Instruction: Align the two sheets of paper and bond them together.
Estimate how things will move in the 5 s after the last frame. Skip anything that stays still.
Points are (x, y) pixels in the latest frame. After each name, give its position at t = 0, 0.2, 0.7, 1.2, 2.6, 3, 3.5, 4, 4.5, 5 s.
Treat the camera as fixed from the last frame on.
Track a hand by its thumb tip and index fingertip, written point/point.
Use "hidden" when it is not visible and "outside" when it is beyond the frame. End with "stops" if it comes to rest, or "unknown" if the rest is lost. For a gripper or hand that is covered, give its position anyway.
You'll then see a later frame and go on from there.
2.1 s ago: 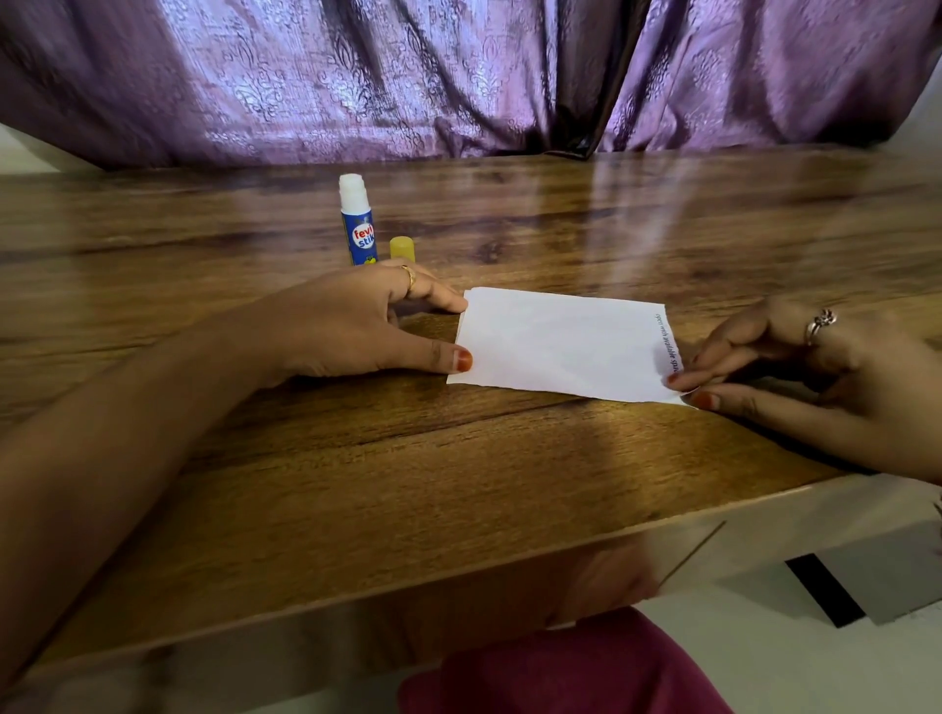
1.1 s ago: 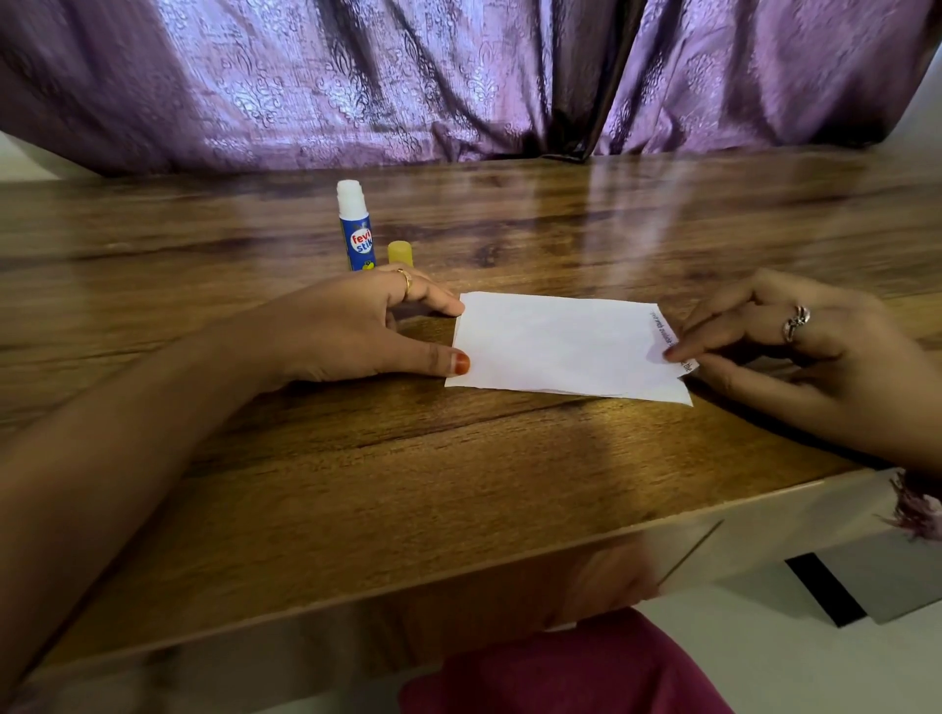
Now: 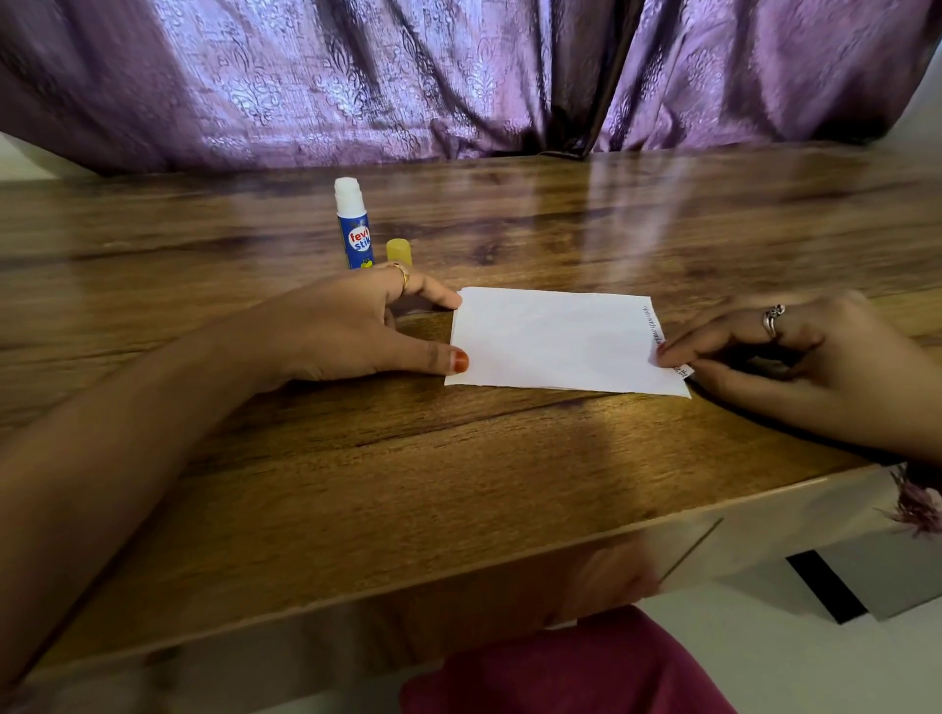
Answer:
white paper sheet with a printed line: (559, 340) (560, 340) (561, 341) (562, 340) (609, 313) (520, 327) (560, 339) (562, 341) (564, 340) (573, 356)
left hand: (470, 359)/(475, 305) (472, 363)/(486, 304) (465, 366)/(485, 319) (491, 371)/(485, 322) (479, 337)/(494, 288) (477, 340)/(493, 294) (481, 340)/(492, 293) (479, 336)/(493, 290) (468, 325)/(492, 287) (479, 349)/(506, 307)
right hand: (690, 370)/(663, 360) (689, 372)/(663, 359) (699, 369)/(666, 368) (684, 393)/(655, 353) (476, 340)/(490, 283) (518, 343)/(535, 281) (630, 363)/(632, 286) (642, 335)/(621, 298) (663, 339)/(627, 284) (678, 362)/(632, 281)

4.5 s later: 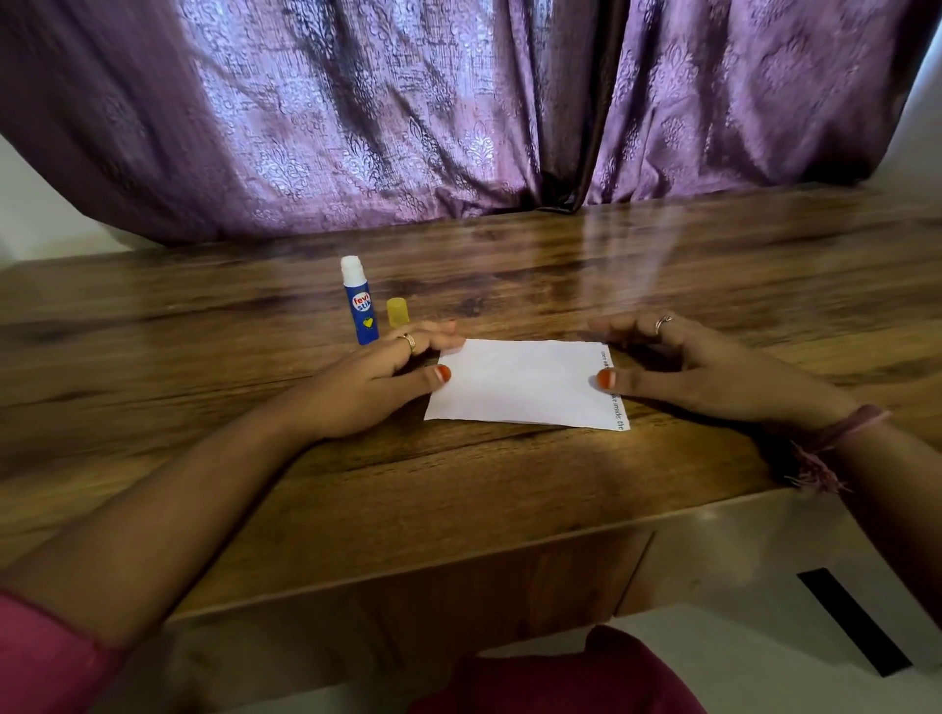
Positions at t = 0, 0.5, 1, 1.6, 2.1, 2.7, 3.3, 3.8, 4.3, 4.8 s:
white paper sheet with a printed line: (527, 383) (536, 396) (537, 392) (544, 381) (541, 408) (539, 411) (541, 401) (541, 387) (534, 380) (524, 357)
left hand: (447, 371)/(470, 339) (457, 391)/(482, 355) (483, 353)/(464, 318) (498, 323)/(486, 328) (499, 334)/(491, 335) (496, 339)/(490, 335) (487, 328)/(477, 340) (484, 339)/(469, 338) (475, 331)/(463, 327) (468, 314)/(464, 313)
right hand: (603, 383)/(581, 335) (614, 402)/(590, 331) (584, 394)/(575, 367) (600, 398)/(576, 353) (520, 334)/(502, 321) (513, 331)/(505, 323) (522, 320)/(514, 315) (527, 310)/(524, 304) (527, 300)/(524, 294) (536, 279)/(532, 273)

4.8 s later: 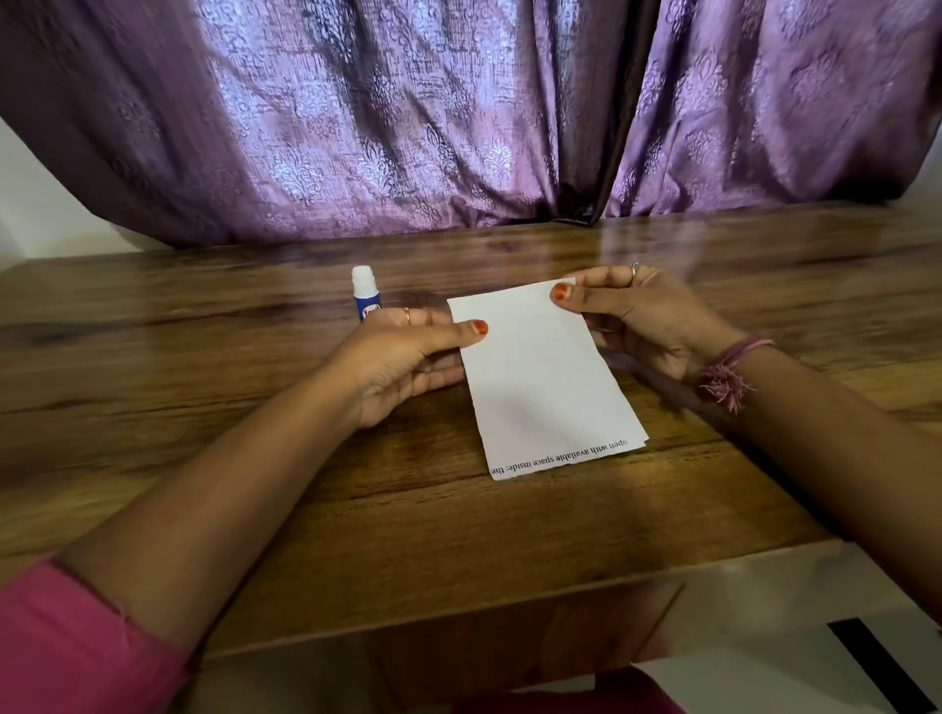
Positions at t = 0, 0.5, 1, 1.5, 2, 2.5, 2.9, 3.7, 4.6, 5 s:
white paper sheet with a printed line: (542, 378) (543, 376) (538, 376) (539, 409) (543, 399) (534, 384) (527, 369) (520, 360) stops
left hand: (484, 330)/(479, 329) (487, 331)/(458, 309) (487, 343)/(494, 314) (493, 385)/(507, 343) (496, 377)/(507, 336) (482, 358)/(494, 319) (476, 347)/(484, 304) (469, 338)/(476, 299) stops
right hand: (557, 296)/(553, 290) (561, 297)/(555, 291) (555, 306)/(546, 306) (584, 360)/(563, 358) (607, 375)/(583, 372) (618, 380)/(587, 388) (622, 395)/(593, 403) (607, 405)/(592, 410) (612, 401)/(586, 392) (601, 416)/(577, 388)

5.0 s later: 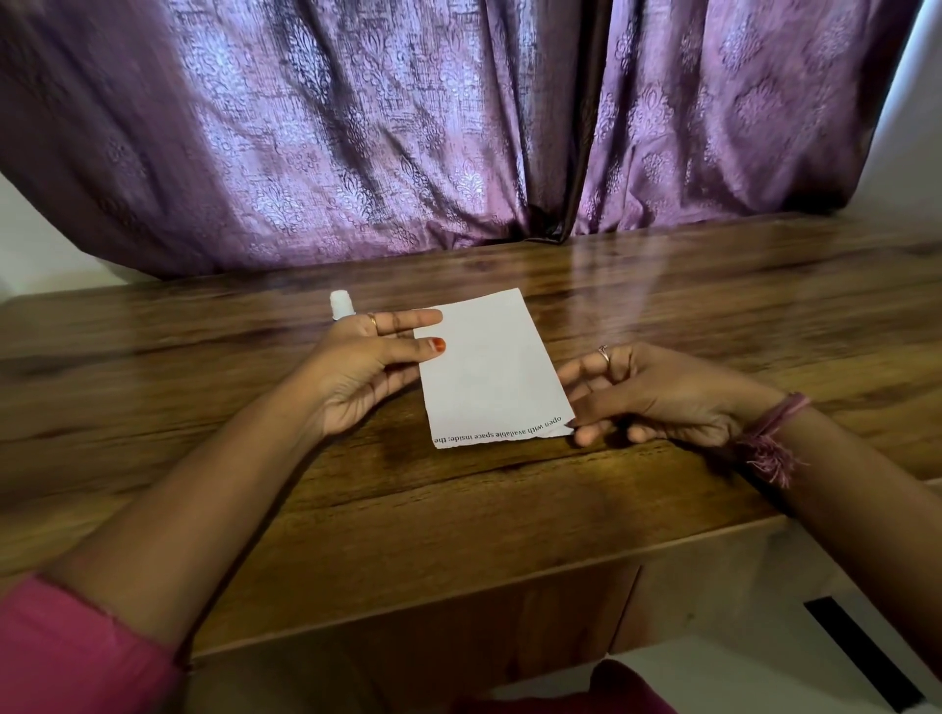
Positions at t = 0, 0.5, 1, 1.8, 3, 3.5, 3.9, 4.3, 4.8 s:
white paper sheet with a printed line: (489, 369) (484, 374) (484, 371) (497, 391) (495, 389) (493, 380) (497, 368) (505, 374) (509, 418)
left hand: (440, 351)/(446, 318) (441, 358)/(443, 324) (440, 357)/(444, 321) (454, 370)/(455, 340) (452, 372)/(454, 343) (449, 360)/(450, 326) (451, 349)/(450, 314) (456, 358)/(454, 324) (448, 319)/(443, 294)
right hand: (565, 418)/(544, 394) (570, 416)/(545, 388) (560, 374)/(541, 390) (553, 379)/(531, 398) (539, 393)/(531, 413) (545, 378)/(544, 379) (542, 366)/(544, 359) (545, 366)/(544, 355) (550, 386)/(537, 376)

